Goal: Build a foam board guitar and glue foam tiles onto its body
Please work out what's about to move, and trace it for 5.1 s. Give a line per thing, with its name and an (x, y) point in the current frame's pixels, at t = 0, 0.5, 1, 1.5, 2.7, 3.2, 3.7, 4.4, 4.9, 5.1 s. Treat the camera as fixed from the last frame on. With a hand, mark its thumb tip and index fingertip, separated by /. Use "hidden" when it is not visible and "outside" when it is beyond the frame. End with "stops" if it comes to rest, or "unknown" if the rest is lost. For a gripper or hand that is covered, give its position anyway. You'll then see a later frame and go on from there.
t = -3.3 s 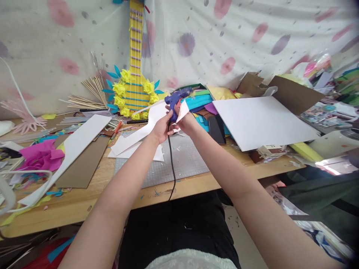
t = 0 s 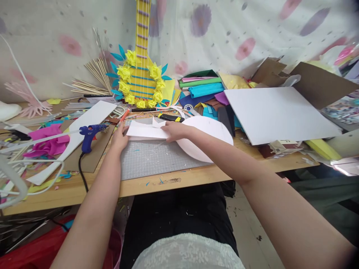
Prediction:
guitar-shaped white foam board: (194, 137) (189, 135) (189, 134) (182, 154) (185, 141) stops
left hand: (128, 131)/(123, 120) (153, 141)/(151, 130) (149, 140)/(152, 132) (148, 139)/(147, 131) (129, 133)/(130, 128) (129, 132)/(132, 130) (129, 133)/(133, 131) (134, 133)/(137, 131) (148, 134)/(144, 133) (151, 134)/(144, 131)
right hand: (167, 140)/(161, 131) (156, 130)/(158, 124) (161, 124)/(162, 118) (158, 144)/(158, 134) (158, 142)/(153, 131) (167, 139)/(162, 133) stops

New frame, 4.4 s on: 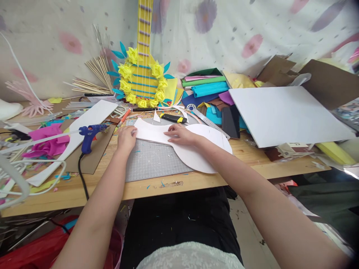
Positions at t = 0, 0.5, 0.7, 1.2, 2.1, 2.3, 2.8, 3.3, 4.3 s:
left hand: (135, 133)/(138, 131) (149, 134)/(145, 133) (153, 135)/(145, 131) (155, 135)/(144, 131) (154, 135)/(146, 133) (155, 135)/(146, 133) (141, 139)/(143, 134) (143, 139)/(144, 135) (149, 137)/(146, 136)
right hand: (168, 141)/(163, 134) (168, 141)/(163, 135) (169, 141)/(163, 135) (169, 140)/(163, 134) (168, 140)/(164, 134) (169, 140)/(164, 134) (169, 140)/(164, 134) (168, 140)/(164, 134) (171, 117)/(168, 110)

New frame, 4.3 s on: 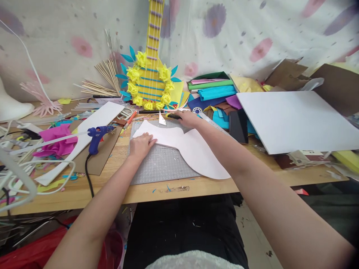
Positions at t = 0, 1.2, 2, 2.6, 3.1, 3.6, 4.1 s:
black and yellow utility knife: (175, 116) (147, 125) (154, 127) (166, 127) (172, 128) (177, 129) (184, 129)
left hand: (155, 140)/(152, 138) (155, 140)/(148, 136) (156, 140)/(148, 138) (155, 140)/(150, 136) (164, 139)/(149, 138) stops
right hand: (177, 120)/(174, 113) (149, 128)/(144, 128) (156, 131)/(151, 131) (169, 131)/(161, 129) (176, 133)/(167, 129) (183, 134)/(172, 129) (190, 134)/(182, 130)

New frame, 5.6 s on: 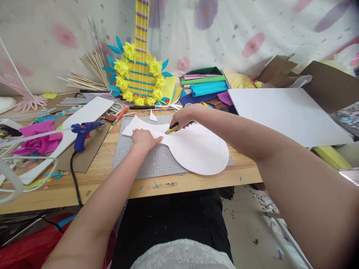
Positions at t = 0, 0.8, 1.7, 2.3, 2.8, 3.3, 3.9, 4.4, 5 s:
guitar-shaped white foam board: (185, 144) (185, 145) (185, 145) (182, 144) (184, 146) (187, 143) (192, 135) (180, 145) (179, 146)
white foam board neck piece: (148, 129) (147, 129) (148, 128) (151, 130) (146, 129) (144, 128) (96, 88) (120, 107) (119, 104)
black and yellow utility knife: (173, 128) (174, 125) (191, 109) (178, 111) (179, 116) stops
left hand: (162, 138)/(144, 133) (161, 138)/(144, 133) (161, 137)/(144, 133) (142, 128)/(136, 129) (134, 124)/(132, 120) (135, 124)/(130, 115) (67, 89)/(60, 83) (96, 109)/(90, 106) (95, 111)/(89, 106)
right hand: (179, 133)/(174, 131) (175, 123)/(174, 125) (191, 111)/(186, 109) (173, 119)/(171, 110) (156, 135)/(154, 124) (157, 127)/(157, 113) (161, 120)/(165, 109) (174, 112)/(174, 116) (181, 136)/(187, 126)

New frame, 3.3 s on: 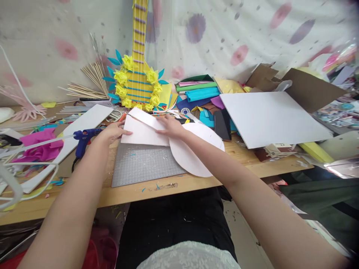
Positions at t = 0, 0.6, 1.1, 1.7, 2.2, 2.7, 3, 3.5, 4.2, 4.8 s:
guitar-shaped white foam board: (185, 146) (190, 137) (179, 148) (178, 149) (175, 115) (174, 135) (174, 150) stops
white foam board neck piece: (144, 132) (99, 97) (121, 114) (120, 111) (90, 82) (75, 61) (120, 94) (143, 122) (156, 139) (152, 133)
left hand: (136, 129)/(130, 121) (72, 99)/(66, 93) (98, 117)/(92, 113) (97, 118)/(91, 114) (63, 115)/(65, 107) (59, 112)/(63, 106) (94, 119)/(97, 116) (114, 121)/(118, 119) (133, 127)/(128, 124) (141, 130)/(140, 131)
right hand: (157, 132)/(156, 118) (160, 124)/(163, 115) (172, 117)/(172, 120) (180, 139)/(184, 129) (190, 101)/(190, 102) (162, 154)/(161, 145) (182, 120)/(179, 119) (193, 117)/(192, 117) (179, 110)/(177, 111) (155, 123)/(155, 131)

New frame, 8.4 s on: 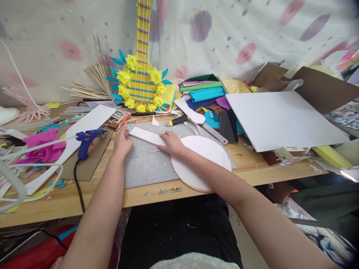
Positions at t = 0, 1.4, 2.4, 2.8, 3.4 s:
guitar-shaped white foam board: (191, 159) (182, 114) (190, 123) (189, 133) (189, 133)
white foam board neck piece: (148, 137) (155, 128) (140, 118) (162, 137) (154, 141)
left hand: (130, 141)/(127, 126) (149, 140)/(144, 134) (143, 128)/(139, 125) (154, 144)/(152, 135) (149, 148)/(150, 137)
right hand: (158, 146)/(159, 137) (181, 113)/(179, 108) (172, 130)/(177, 134) (170, 153)/(168, 154) (162, 148)/(160, 136)

